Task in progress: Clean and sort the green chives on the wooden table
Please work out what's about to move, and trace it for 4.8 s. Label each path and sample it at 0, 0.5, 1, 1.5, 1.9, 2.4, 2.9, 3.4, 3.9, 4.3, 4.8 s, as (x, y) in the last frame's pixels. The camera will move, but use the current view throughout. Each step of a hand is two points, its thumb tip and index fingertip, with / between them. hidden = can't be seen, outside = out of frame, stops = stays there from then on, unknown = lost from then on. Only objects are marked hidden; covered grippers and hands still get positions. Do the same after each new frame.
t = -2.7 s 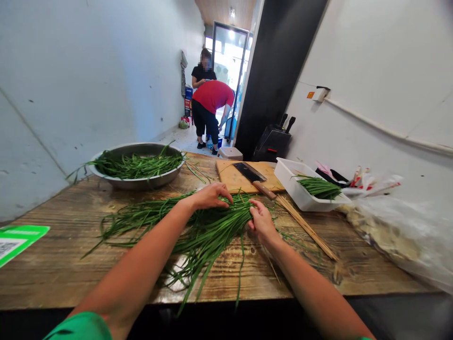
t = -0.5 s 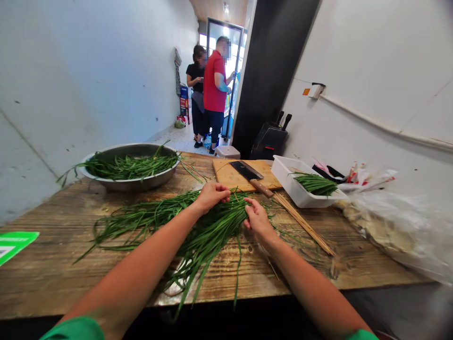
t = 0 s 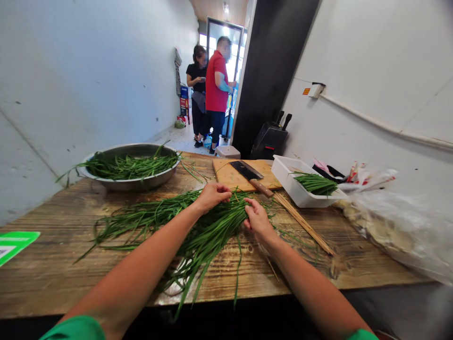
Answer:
bunch of green chives on a bamboo skewer: (219, 228) (220, 227) (220, 227) (220, 226) (220, 227) (220, 227) (260, 197) (292, 190) (226, 229) stops
left hand: (234, 195)/(232, 195) (232, 197)/(233, 197) (230, 189)/(230, 190) (233, 195)/(233, 194) (233, 195)/(234, 194) (220, 186)/(226, 185) (210, 196)/(209, 193) (213, 185)/(215, 185) (229, 192)/(230, 190) stops
right hand: (244, 205)/(243, 200) (244, 205)/(243, 200) (246, 204)/(244, 199) (245, 204)/(243, 200) (245, 204)/(243, 199) (247, 204)/(245, 198) (291, 185)/(291, 177) (319, 170)/(316, 164) (245, 201)/(244, 200) stops

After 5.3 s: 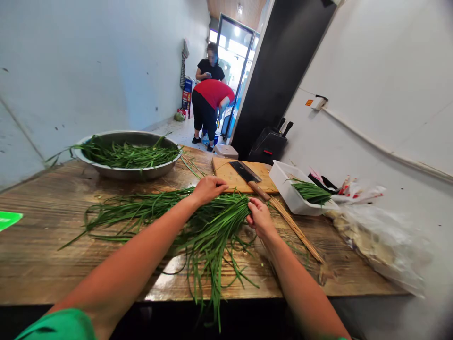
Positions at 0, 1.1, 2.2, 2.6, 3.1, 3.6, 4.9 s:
left hand: (229, 191)/(229, 193) (232, 192)/(232, 191) (227, 189)/(232, 189) (226, 200)/(227, 200) (230, 188)/(230, 190) (230, 186)/(231, 183) (229, 179)/(229, 185)
right hand: (247, 202)/(245, 200) (246, 204)/(244, 203) (249, 203)/(246, 200) (258, 205)/(258, 193) (253, 205)/(254, 195) (250, 204)/(250, 208) (250, 205)/(249, 208)

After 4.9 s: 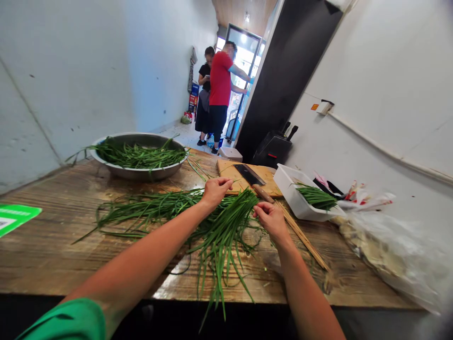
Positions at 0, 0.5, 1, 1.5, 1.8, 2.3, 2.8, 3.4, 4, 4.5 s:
bunch of green chives on a bamboo skewer: (229, 224) (229, 223) (231, 223) (268, 185) (293, 204) (256, 232) (255, 228) (252, 228) (247, 230) (247, 231)
left hand: (234, 181)/(234, 187) (236, 183)/(236, 189) (242, 188)/(244, 187) (239, 207)/(235, 208) (225, 215)/(226, 214) (237, 210)/(235, 210) (235, 193)/(235, 196) (218, 196)/(221, 195) (241, 190)/(242, 192) (242, 191)/(243, 188)
right hand: (254, 207)/(253, 211) (254, 207)/(253, 210) (259, 204)/(258, 209) (303, 185)/(300, 188) (318, 195)/(316, 199) (273, 209)/(275, 213) (272, 208)/(272, 211) (269, 208)/(270, 212) (263, 209)/(265, 215) (263, 208)/(264, 214)

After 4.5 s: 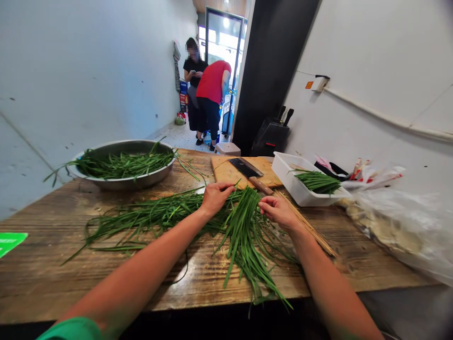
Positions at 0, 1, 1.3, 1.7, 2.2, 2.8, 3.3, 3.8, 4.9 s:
left hand: (235, 187)/(236, 184) (230, 200)/(229, 202) (229, 192)/(231, 193) (233, 190)/(235, 189) (234, 192)/(238, 190) (234, 185)/(230, 190) (241, 194)/(241, 191) (222, 180)/(222, 183) (230, 184)/(231, 185)

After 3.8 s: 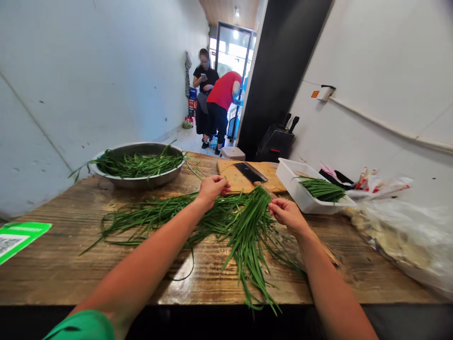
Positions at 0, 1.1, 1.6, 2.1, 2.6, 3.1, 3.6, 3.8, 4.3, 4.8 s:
bunch of green chives on a bamboo skewer: (250, 228) (250, 228) (248, 225) (248, 226) (248, 227) (248, 226) (262, 213) (292, 199) (250, 228) (250, 228)
left hand: (229, 183)/(229, 185) (237, 187)/(237, 188) (245, 188)/(245, 189) (248, 184)/(248, 185) (245, 184)/(248, 190) (248, 186)/(250, 189) (242, 197)/(242, 196) (243, 201)/(242, 202) (247, 194)/(245, 196) (246, 189)/(247, 189)
right hand: (268, 204)/(270, 210) (270, 205)/(272, 209) (268, 204)/(271, 211) (267, 204)/(271, 211) (266, 205)/(269, 212) (267, 205)/(270, 211) (293, 198)/(293, 202) (324, 195)/(322, 200) (269, 206)/(271, 211) (265, 205)/(269, 211)

